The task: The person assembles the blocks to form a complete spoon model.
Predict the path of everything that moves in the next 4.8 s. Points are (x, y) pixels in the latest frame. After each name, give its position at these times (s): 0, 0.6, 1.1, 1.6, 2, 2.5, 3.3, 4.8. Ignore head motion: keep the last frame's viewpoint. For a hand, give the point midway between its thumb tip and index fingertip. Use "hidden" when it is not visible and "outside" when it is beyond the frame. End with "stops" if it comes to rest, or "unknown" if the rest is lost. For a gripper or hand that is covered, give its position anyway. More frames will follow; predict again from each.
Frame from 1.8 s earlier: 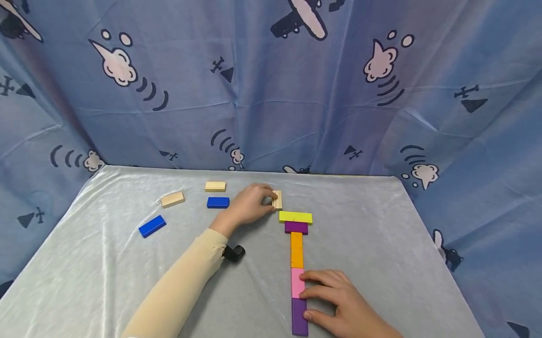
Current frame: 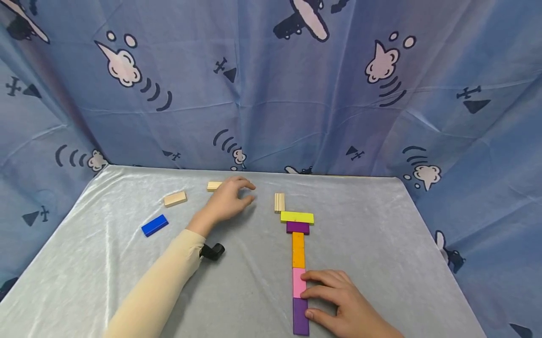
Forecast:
natural wood block: (216, 186) (218, 185) (219, 187) (219, 187) (223, 187) (245, 186) (307, 201) (314, 207)
left hand: (264, 193) (234, 184) (232, 187) (231, 187) (237, 187) (259, 187) (320, 203) (326, 209)

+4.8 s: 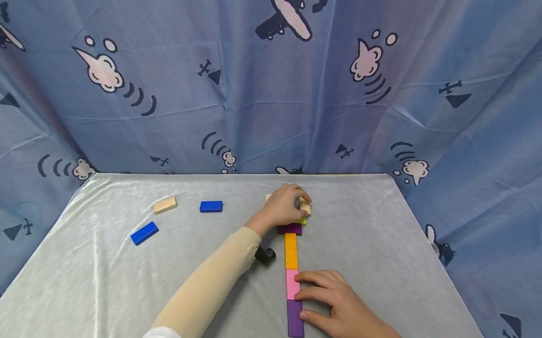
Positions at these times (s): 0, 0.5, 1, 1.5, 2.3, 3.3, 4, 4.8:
blue block: (211, 207) (211, 207) (211, 207) (211, 207) (209, 206) (215, 204) (251, 198) (284, 201)
left hand: (317, 208) (318, 206) (294, 193) (258, 203) (217, 208) (221, 206) (254, 200) (287, 203)

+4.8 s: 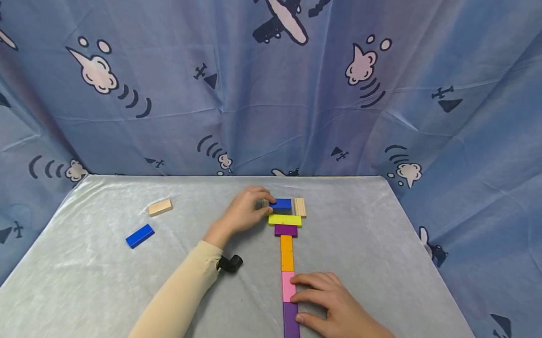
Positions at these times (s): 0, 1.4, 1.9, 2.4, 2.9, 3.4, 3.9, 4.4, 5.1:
left hand: (283, 205) (287, 211) (288, 211) (279, 210) (263, 208) (236, 207) (205, 211) (169, 220) (152, 235)

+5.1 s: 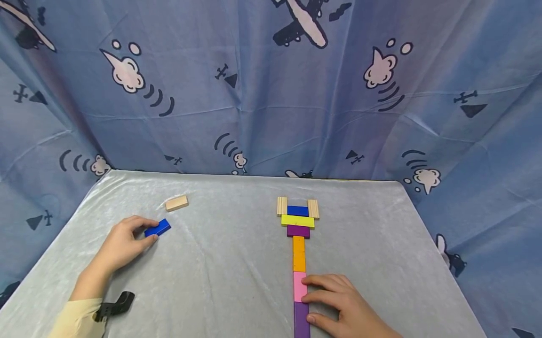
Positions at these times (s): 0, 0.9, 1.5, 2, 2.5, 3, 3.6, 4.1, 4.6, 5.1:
blue block: (158, 228) (157, 229) (167, 223) (202, 214) (232, 211) (254, 203) (281, 196) (295, 197) (299, 201) (298, 203)
left hand: (169, 229) (168, 230) (177, 225) (211, 215) (240, 213) (262, 205) (288, 198) (303, 198) (307, 201) (305, 204)

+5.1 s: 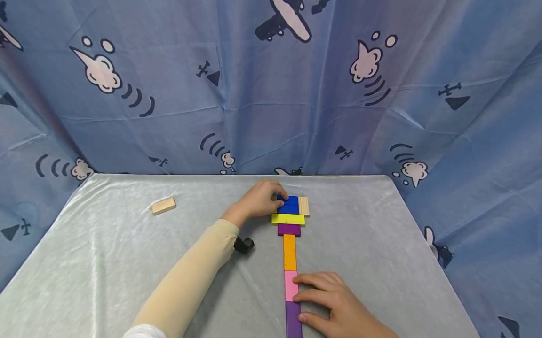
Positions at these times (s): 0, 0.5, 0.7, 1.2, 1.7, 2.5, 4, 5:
natural wood block: (163, 206) (163, 206) (163, 206) (163, 206) (163, 206) (163, 206) (168, 207) (212, 191)
left hand: (294, 201) (295, 201) (295, 201) (280, 202) (239, 201) (171, 199) (174, 207) (218, 193)

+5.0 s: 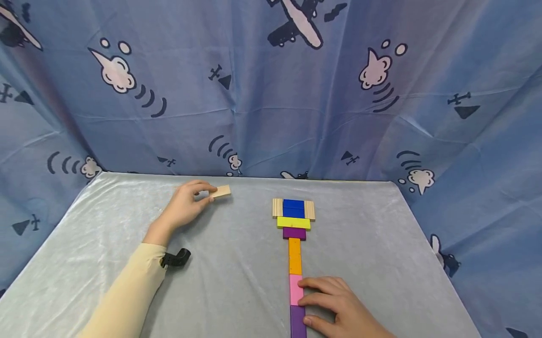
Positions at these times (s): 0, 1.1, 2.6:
natural wood block: (219, 192) (284, 188) (294, 195)
left hand: (225, 194) (289, 188) (298, 195)

